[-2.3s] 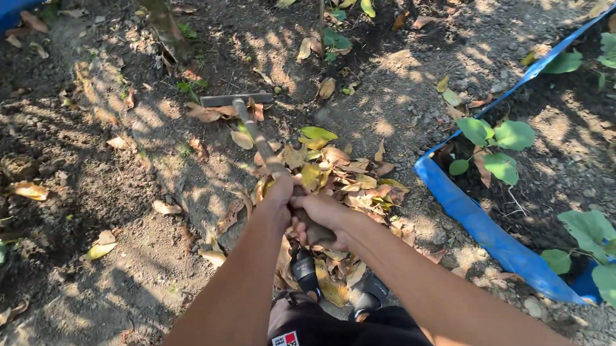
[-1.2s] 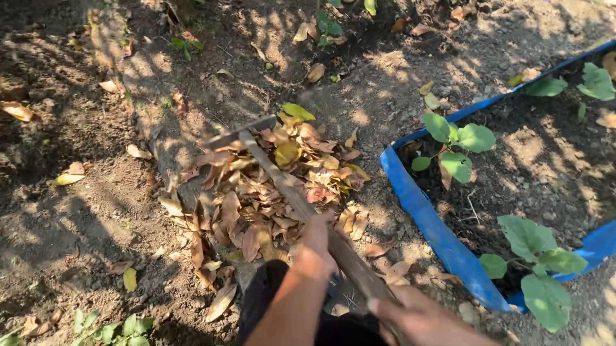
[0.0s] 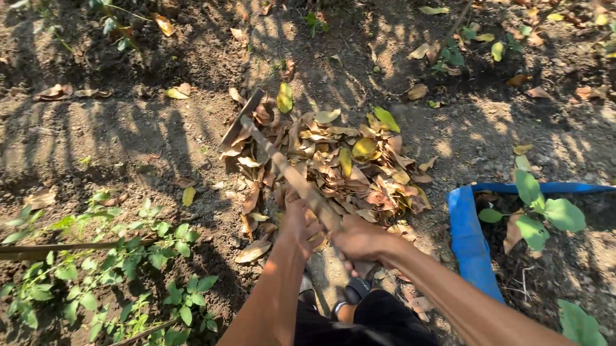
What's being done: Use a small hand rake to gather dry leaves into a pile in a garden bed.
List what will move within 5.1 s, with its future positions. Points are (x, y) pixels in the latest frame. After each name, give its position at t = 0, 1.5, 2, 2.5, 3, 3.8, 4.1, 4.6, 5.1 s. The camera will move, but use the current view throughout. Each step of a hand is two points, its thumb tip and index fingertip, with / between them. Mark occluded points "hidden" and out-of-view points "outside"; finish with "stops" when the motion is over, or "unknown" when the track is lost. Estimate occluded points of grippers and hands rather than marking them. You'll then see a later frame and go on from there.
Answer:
wooden-handled hand rake: (292, 176) (421, 311) (348, 304) (427, 325) (478, 331) (433, 179) (408, 196) (412, 257) (451, 319)
pile of dry leaves: (327, 168) (420, 233) (398, 228) (398, 228) (432, 226) (427, 197) (419, 183) (420, 206) (426, 230)
left hand: (300, 198)/(312, 205) (454, 321)/(456, 327) (356, 299)/(360, 297) (378, 299)/(373, 302) (513, 337)/(497, 333) (417, 210)/(408, 211) (379, 205)/(370, 210) (414, 261)/(415, 272) outside
right hand: (328, 234)/(335, 245) outside outside outside outside (457, 223)/(451, 232) (434, 248)/(439, 256) outside outside

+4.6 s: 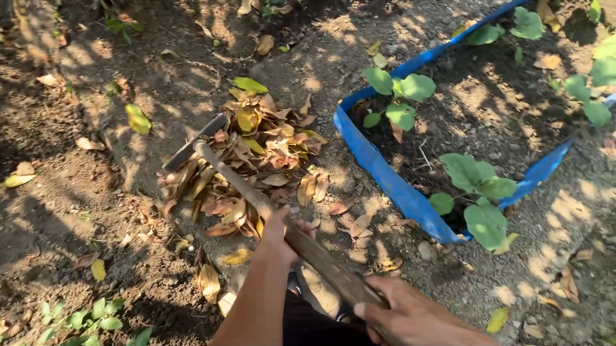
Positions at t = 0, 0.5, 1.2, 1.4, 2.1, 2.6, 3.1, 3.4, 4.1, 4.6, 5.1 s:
wooden-handled hand rake: (267, 209) (344, 233) (265, 80) (252, 96) (294, 178) (351, 235) (322, 151) (299, 146) (366, 250) (368, 285) (250, 191)
pile of dry leaves: (245, 161) (280, 176) (241, 127) (234, 117) (261, 150) (278, 168) (272, 153) (262, 142) (292, 203) (297, 227) (265, 183)
left hand: (285, 208)/(293, 216) (386, 235)/(387, 248) (264, 103)/(265, 115) (251, 115)/(255, 129) (307, 178)/(302, 186) (402, 254)/(399, 267) (333, 154)/(325, 161) (300, 159)/(297, 162) (367, 240)/(364, 241) (379, 263)/(375, 269) (248, 171)/(253, 173)
right hand: (358, 306)/(368, 314) (501, 343)/(481, 333) (285, 111)/(285, 120) (268, 134)/(266, 140) (336, 270)/(332, 271) outside (355, 247)/(353, 257) (285, 217)/(289, 228) outside outside (294, 284)/(300, 277)

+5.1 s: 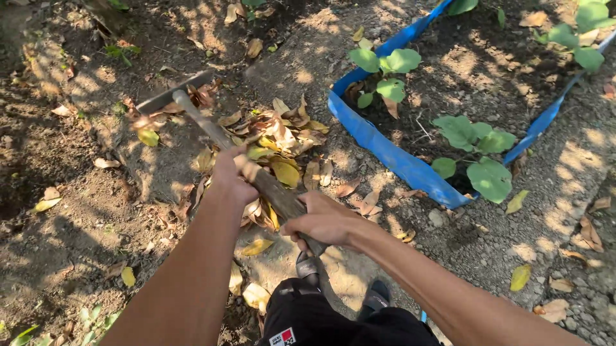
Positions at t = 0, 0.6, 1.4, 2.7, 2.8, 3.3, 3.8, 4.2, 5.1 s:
wooden-handled hand rake: (241, 161) (243, 185) (306, 208) (255, 152) (260, 163) (293, 189) (387, 248) (396, 262) (264, 262)
pile of dry leaves: (258, 161) (244, 154) (261, 174) (241, 157) (242, 161) (250, 172) (281, 192) (297, 191) (259, 172)
left hand: (240, 151)/(246, 154) (242, 181)/(246, 187) (300, 195)/(304, 201) (278, 163)/(279, 166) (284, 174)/(285, 179) (318, 205)/(321, 209) (407, 248)/(410, 254) (419, 265)/(425, 271) (287, 262)/(301, 268)
right hand: (285, 230)/(291, 226) (292, 231)/(295, 240) (411, 296)/(411, 305) (273, 194)/(272, 207) (280, 211)/(282, 224) (339, 263)/(339, 271) (491, 344)/outside outside outside

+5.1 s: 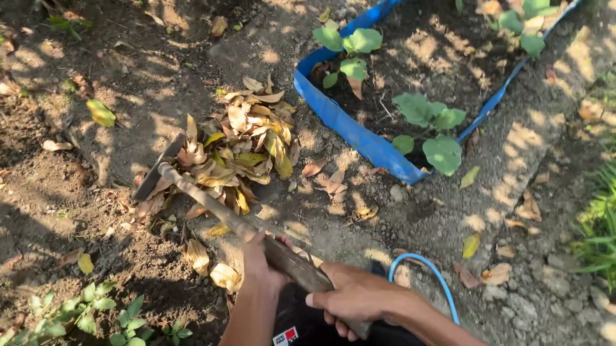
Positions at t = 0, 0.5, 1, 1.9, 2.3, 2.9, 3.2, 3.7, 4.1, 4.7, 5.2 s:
wooden-handled hand rake: (239, 229) (246, 250) (311, 289) (320, 230) (258, 209) (231, 117) (194, 71) (112, 25) outside outside outside
pile of dry leaves: (234, 152) (235, 190) (285, 202) (297, 196) (239, 176) (256, 106) stops
small clump of brown leaves: hidden hidden hidden hidden hidden (130, 66) (88, 24) outside outside outside outside
left hand: (262, 232)/(275, 237) (265, 246)/(272, 247) (306, 269)/(311, 273) (330, 215)/(340, 220) (280, 200)/(287, 202) (256, 121)/(262, 126) (216, 78)/(227, 88) (134, 35)/(148, 44) outside/(73, 3) outside outside
right hand: (313, 299)/(319, 297) (343, 330)/(348, 323) outside/(438, 340) (459, 290)/(471, 290) (338, 264)/(348, 262) (323, 161)/(329, 153) (283, 113)/(294, 120) (179, 47)/(194, 53) outside/(91, 1) outside outside

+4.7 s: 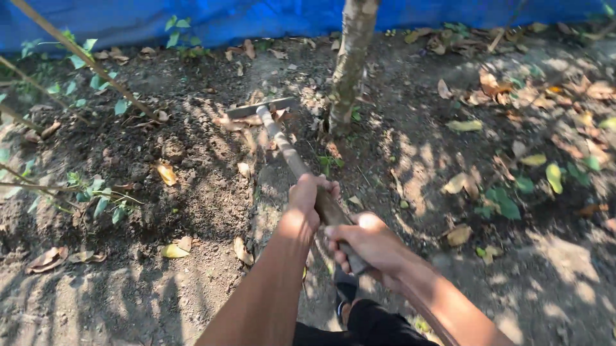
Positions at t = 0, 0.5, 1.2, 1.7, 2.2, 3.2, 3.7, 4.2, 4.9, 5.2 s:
wooden-handled hand rake: (298, 168) (306, 137) (307, 189) (309, 223) (311, 241) (272, 186) (282, 235) (294, 265) (184, 161) (231, 170)
small clump of brown leaves: (255, 119) (267, 94) (255, 127) (246, 152) (251, 167) (234, 141) (242, 181) (243, 217) (144, 119) (174, 137)
left hand: (322, 177)/(324, 177) (328, 167)/(330, 169) (343, 246)/(344, 243) (323, 248)/(332, 250) (338, 264)/(342, 266) (290, 210)/(290, 216) (298, 239)/(304, 247) (329, 278)/(332, 282) (208, 166)/(213, 172) (229, 199)/(235, 208)
right hand: (326, 230)/(332, 242) (332, 176)/(331, 183) (343, 259)/(340, 271) (359, 313)/(357, 329) outside (296, 248)/(319, 236) unknown

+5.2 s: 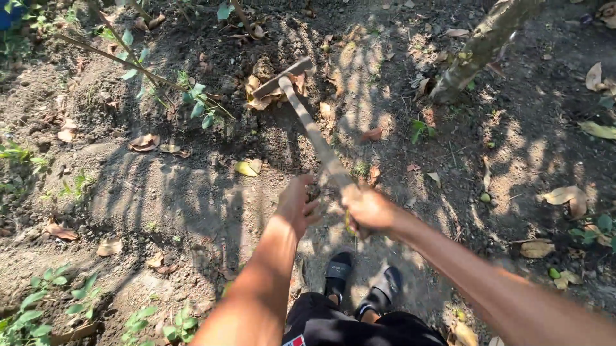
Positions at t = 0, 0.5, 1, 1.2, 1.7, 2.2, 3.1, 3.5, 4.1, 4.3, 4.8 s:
wooden-handled hand rake: (321, 146) (328, 201) (252, 113) (266, 124) (315, 209) (341, 251) (300, 244) (326, 252) (359, 275) (350, 280) (361, 312)
small clump of brown leaves: (269, 93) (269, 144) (193, 70) (214, 83) (251, 141) (262, 196) (240, 199) (264, 207) (296, 216) (293, 226) (271, 256)
left hand: (311, 178)/(309, 183) (347, 205)/(351, 203) (267, 133)/(273, 146) (265, 179)/(267, 187) (317, 221)/(320, 222) (363, 256)/(369, 257) (320, 250)/(319, 252) (348, 256)/(346, 263) (371, 277)/(368, 282) (353, 273)/(355, 278) (372, 305)/(375, 310)
right hand: (346, 204)/(343, 208) (372, 283)/(377, 294) (282, 166)/(285, 176) (300, 187)/(302, 188) (356, 287)/(358, 289) outside (347, 327)/(354, 327) (386, 342)/outside outside outside outside

